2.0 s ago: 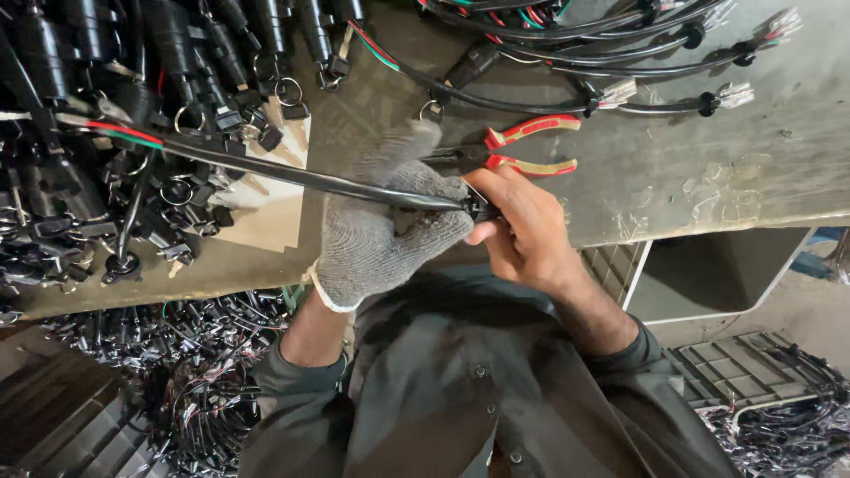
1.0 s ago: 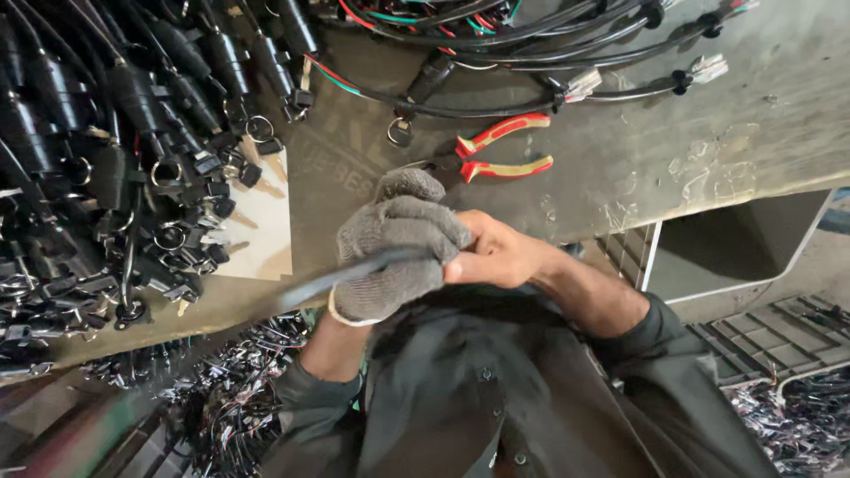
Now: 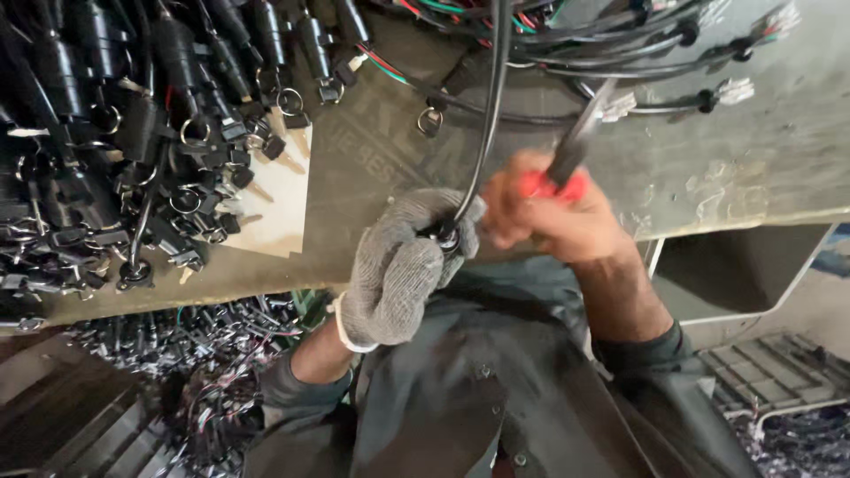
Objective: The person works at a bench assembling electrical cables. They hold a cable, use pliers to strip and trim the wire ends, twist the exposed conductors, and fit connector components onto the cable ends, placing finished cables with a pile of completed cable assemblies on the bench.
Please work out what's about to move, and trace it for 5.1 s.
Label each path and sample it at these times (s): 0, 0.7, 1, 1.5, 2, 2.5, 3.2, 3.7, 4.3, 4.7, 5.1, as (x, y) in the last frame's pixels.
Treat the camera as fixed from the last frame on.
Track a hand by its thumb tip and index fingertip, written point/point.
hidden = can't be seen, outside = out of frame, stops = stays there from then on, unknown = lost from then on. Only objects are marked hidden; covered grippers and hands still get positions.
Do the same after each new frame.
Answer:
red and yellow pliers: (558, 179) (485, 204) (480, 210) (491, 220) (486, 230) (457, 182) (481, 176) stops
black ignition switch with cable: (481, 166) (479, 158) (481, 162) (521, 152) (552, 209) (88, 97) hidden hidden hidden hidden hidden
black ignition switch with cable: hidden hidden hidden hidden hidden hidden (558, 170) (487, 270) (571, 321) (586, 279) (417, 144)
left hand: (434, 248)/(457, 205) (465, 272)/(424, 183) (467, 255)/(415, 189) (439, 223)/(418, 190) (458, 294)/(472, 213) (196, 153)/(98, 80) (492, 271)/(498, 227) (401, 221)/(409, 201) (597, 350)/(583, 282) (557, 303)/(537, 257) (432, 212)/(458, 184)
right hand: (511, 219)/(493, 176) (458, 196)/(470, 175) (446, 205)/(471, 186) (484, 222)/(488, 189) (429, 231)/(473, 204) (425, 208)/(456, 137) (578, 191)/(552, 131) (442, 344)/(434, 304) (722, 356)/(633, 349) outside (471, 224)/(459, 157)

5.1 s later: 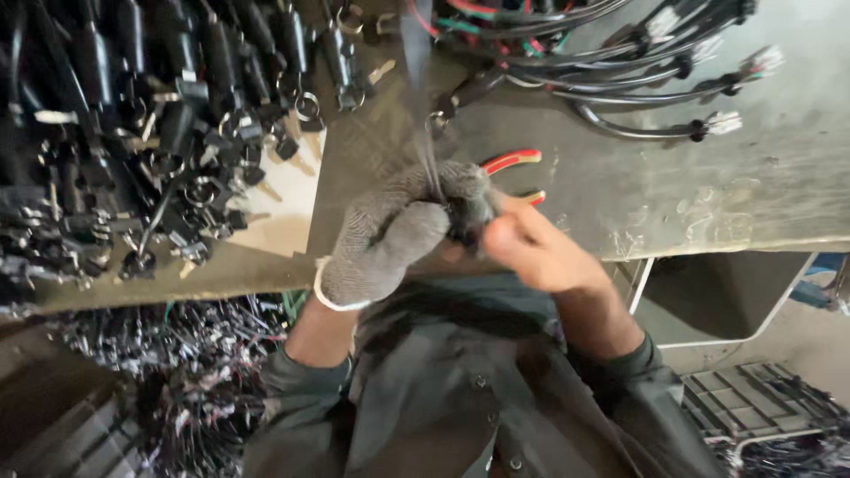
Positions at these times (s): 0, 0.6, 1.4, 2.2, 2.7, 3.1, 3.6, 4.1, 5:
red and yellow pliers: (505, 170) (505, 170) (505, 170) (505, 170) (505, 170) (498, 173) (507, 217) (499, 216) (502, 233)
black ignition switch with cable: (428, 153) (369, 218) (405, 160) (398, 249) (437, 143) (457, 139) (539, 191) (523, 171) (528, 174)
left hand: (440, 216)/(464, 192) (474, 238)/(456, 203) (476, 230)/(465, 198) (472, 310)/(488, 271) (454, 210)/(461, 176) (419, 214)/(434, 200) (453, 248)/(463, 184) (478, 268)/(442, 198) (476, 254)/(451, 183)
right hand: (474, 230)/(465, 168) (480, 228)/(472, 193) (473, 241)/(470, 195) (469, 282)/(455, 266) (465, 250)/(491, 160) (487, 214)/(521, 164) (480, 209)/(502, 193) (490, 223)/(492, 195) (481, 234)/(497, 207)

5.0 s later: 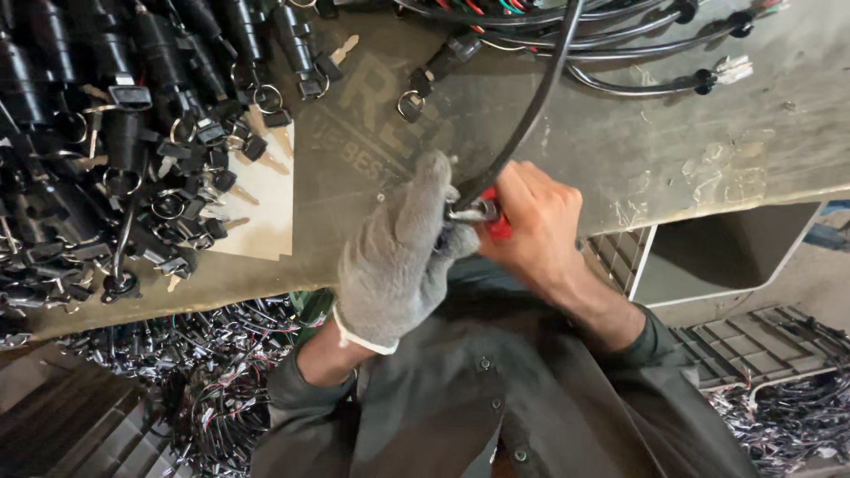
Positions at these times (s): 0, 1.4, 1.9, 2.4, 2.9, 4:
red and yellow pliers: (489, 212) (504, 132) stops
black ignition switch with cable: hidden outside (456, 75) (465, 94) (386, 315) (538, 192)
left hand: (465, 236)/(429, 165) (379, 132)/(320, 58) (449, 144)/(408, 65) (440, 198)/(404, 151) (407, 185)/(422, 180) (479, 236)/(491, 209)
right hand: (470, 212)/(484, 184) (462, 7)/outside (533, 55)/(495, 33) (534, 42)/(557, 11) (413, 322)/(393, 307) (695, 166)/(678, 137)

